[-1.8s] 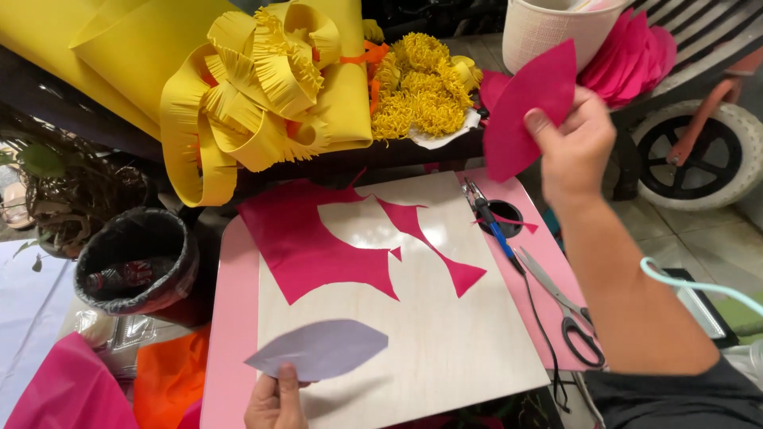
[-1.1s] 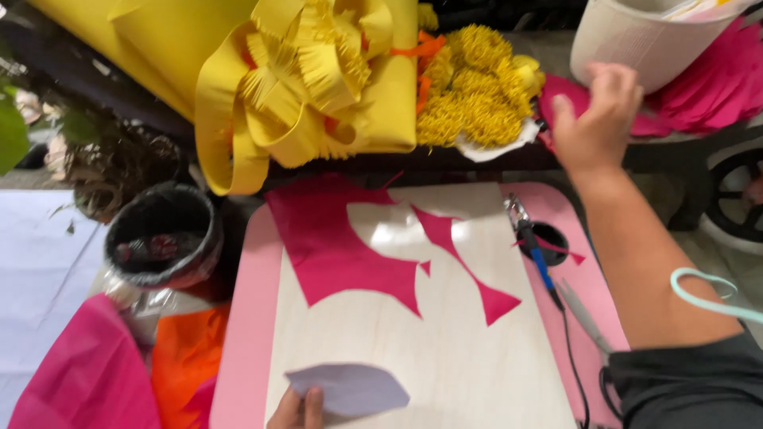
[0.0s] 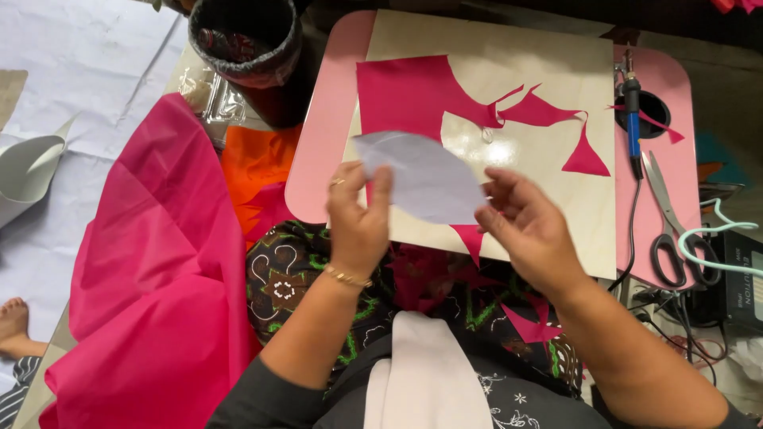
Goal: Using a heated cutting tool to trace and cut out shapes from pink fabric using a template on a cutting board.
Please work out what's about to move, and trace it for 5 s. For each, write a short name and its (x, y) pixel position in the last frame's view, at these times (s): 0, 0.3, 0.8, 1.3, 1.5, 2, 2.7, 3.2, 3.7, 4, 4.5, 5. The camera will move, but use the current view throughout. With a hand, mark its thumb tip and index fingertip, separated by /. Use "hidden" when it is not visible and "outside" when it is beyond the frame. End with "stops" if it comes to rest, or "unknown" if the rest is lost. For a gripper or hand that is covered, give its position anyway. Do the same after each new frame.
white petal-shaped paper template: (422, 178) (434, 158) (416, 175) (418, 175) (418, 176) (417, 174) (422, 172) (423, 172) (425, 172) (422, 169) stops
left hand: (380, 171)/(387, 181) (391, 187)/(379, 157) (391, 198)/(376, 167) (389, 197)/(381, 168) (390, 197)/(381, 168) (390, 195)/(384, 166) (388, 192)/(390, 160) (388, 193)/(398, 173) (390, 193)/(398, 168) (390, 193)/(397, 168) (387, 192)/(390, 163) (386, 193)/(393, 164)
right hand: (482, 216)/(492, 171) (469, 176)/(488, 144) (444, 191)/(458, 169) (480, 178)/(479, 174) (481, 186)/(477, 185) (465, 198)/(460, 200) (462, 201)/(465, 203) (467, 201)/(465, 206) (501, 194)/(478, 186) (467, 198)/(443, 190) (461, 200)/(440, 194) (458, 198)/(439, 192)

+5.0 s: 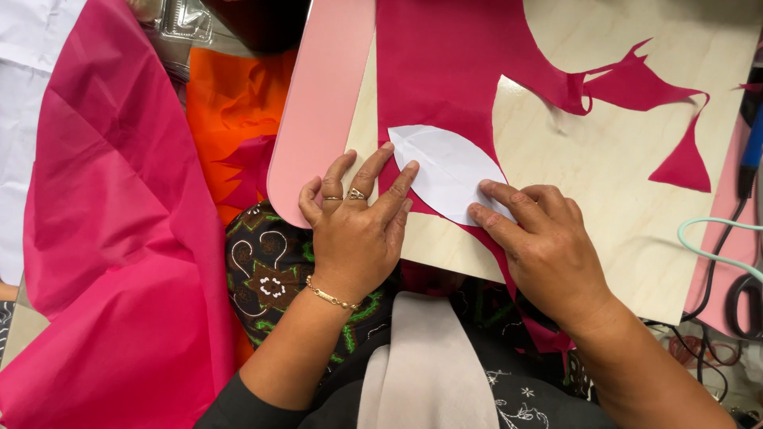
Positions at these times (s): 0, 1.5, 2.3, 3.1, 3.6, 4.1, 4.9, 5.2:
white petal-shaped paper template: (447, 173) (461, 179) (466, 187) (463, 189) (460, 186) (455, 176) stops
blue-handled soldering iron: (753, 137) (753, 137) outside outside (734, 250) (562, 88) (494, 83) (492, 80)
left hand: (402, 201)/(416, 165) (460, 199)/(459, 158) (491, 225)/(452, 173) (491, 225)/(455, 161) (489, 223)/(456, 160) (480, 221)/(452, 155) (488, 226)/(452, 161) (489, 227)/(452, 160)
right hand: (500, 219)/(476, 209) (559, 236)/(542, 219) outside outside (688, 203)/(703, 210) (512, 91)/(527, 73) (472, 117)/(484, 96) (473, 117)/(484, 93)

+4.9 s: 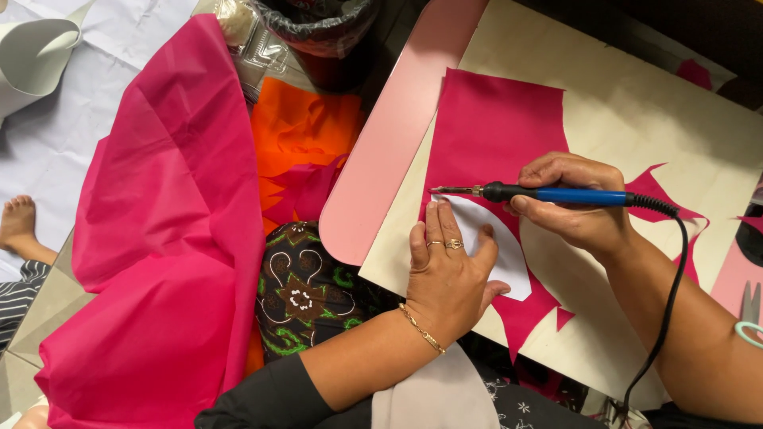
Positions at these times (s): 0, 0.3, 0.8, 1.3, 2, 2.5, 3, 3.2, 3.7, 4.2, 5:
blue-handled soldering iron: (539, 194) (538, 192) (535, 192) (531, 189) (537, 187) (548, 186) (560, 189) (566, 189) (577, 192) (589, 200) (604, 220)
left hand: (506, 288)/(486, 229) (506, 289)/(486, 228) (506, 289)/(485, 228) (505, 290)/(484, 230) (505, 289)/(486, 228) (505, 288)/(485, 229) (506, 288)/(487, 229) (506, 289)/(487, 229) (505, 288)/(483, 220) (506, 286)/(478, 212) (506, 284)/(479, 213)
right hand: (512, 203)/(524, 188) (512, 203)/(525, 187) (509, 202)/(521, 189) (506, 198)/(518, 188) (514, 198)/(525, 184) (522, 198)/(533, 186) (536, 203)/(545, 190) (539, 204)/(549, 192) (549, 206)/(559, 196) (559, 211)/(568, 201) (568, 228)/(582, 215)

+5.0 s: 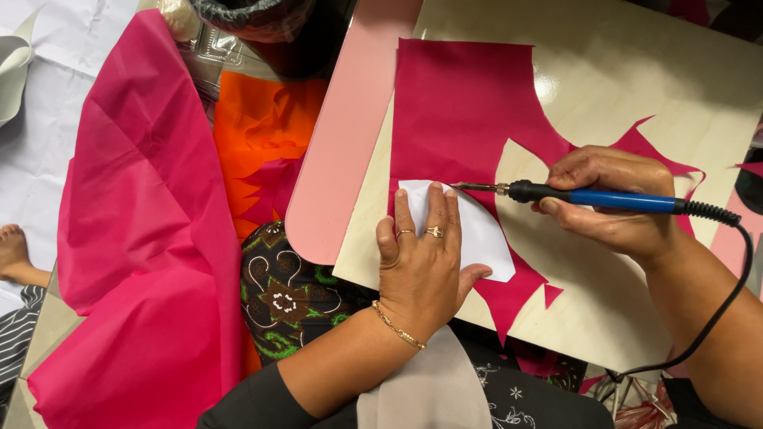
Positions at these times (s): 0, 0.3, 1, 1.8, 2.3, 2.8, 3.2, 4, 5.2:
blue-handled soldering iron: (570, 197) (576, 205) (586, 233) (593, 265) (598, 279) (600, 290) (600, 298) (598, 318) (590, 343)
left hand: (486, 267)/(448, 195) (486, 267)/(450, 197) (488, 265)/(452, 196) (493, 266)/(468, 197) (493, 266)/(476, 201) (496, 267)/(484, 206) (496, 266)/(488, 212) (493, 265)/(494, 215) (490, 268)/(493, 227)
right hand: (539, 204)/(553, 189) (543, 211)/(560, 198) (555, 232)/(577, 222) (559, 260)/(585, 253) (566, 272)/(592, 267) (572, 277)/(593, 279) (578, 283)/(594, 286) (575, 300)/(595, 306) (575, 318)/(591, 329)

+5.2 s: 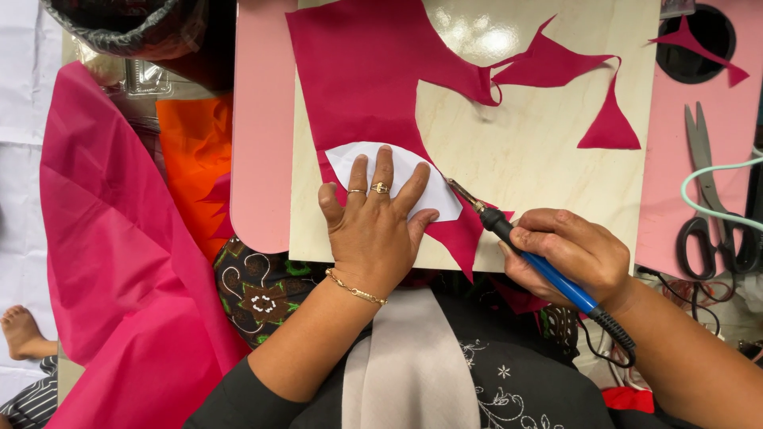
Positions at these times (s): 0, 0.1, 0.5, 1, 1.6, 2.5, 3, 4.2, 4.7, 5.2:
blue-handled soldering iron: (526, 251) (527, 253) (529, 261) (530, 271) (534, 286) (540, 307) (613, 262) (558, 163) (550, 159) (550, 159)
right hand: (508, 232)/(522, 238) (504, 236)/(523, 240) (513, 244)/(527, 248) (520, 251)/(527, 257) (519, 266)/(530, 271) (525, 289)/(537, 293) (576, 256)/(599, 251) (537, 178)/(543, 170) (532, 178)/(539, 164) (530, 176)/(537, 163)

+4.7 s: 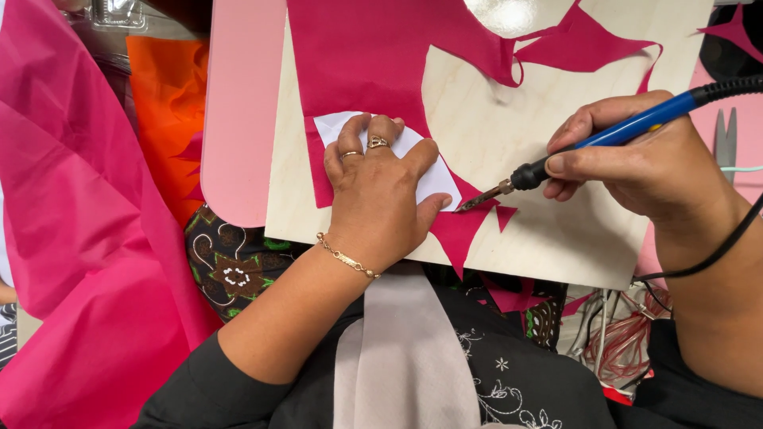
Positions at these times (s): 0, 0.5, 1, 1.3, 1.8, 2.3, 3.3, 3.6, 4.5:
white petal-shaped paper template: (390, 161) (389, 162) (388, 161) (389, 160) (388, 160) (388, 161) (392, 160) (392, 159) (408, 172)
blue-handled soldering iron: (577, 150) (577, 150) (580, 140) (583, 136) (585, 128) (591, 124) (533, 204) (528, 210) (584, 323)
left hand: (441, 205)/(427, 161) (441, 205)/(428, 162) (441, 204)/(428, 161) (442, 204)/(429, 160) (443, 204)/(427, 160) (441, 205)/(428, 161) (445, 200)/(405, 138) (444, 199)/(404, 138) (379, 172)/(378, 162)
right hand: (552, 169)/(563, 154) (551, 167)/(560, 152) (556, 159)/(564, 145) (557, 154)/(565, 138) (558, 145)/(568, 133) (565, 140)/(579, 127) (466, 208)/(518, 187) (463, 210)/(513, 190) (548, 295)/(576, 296)

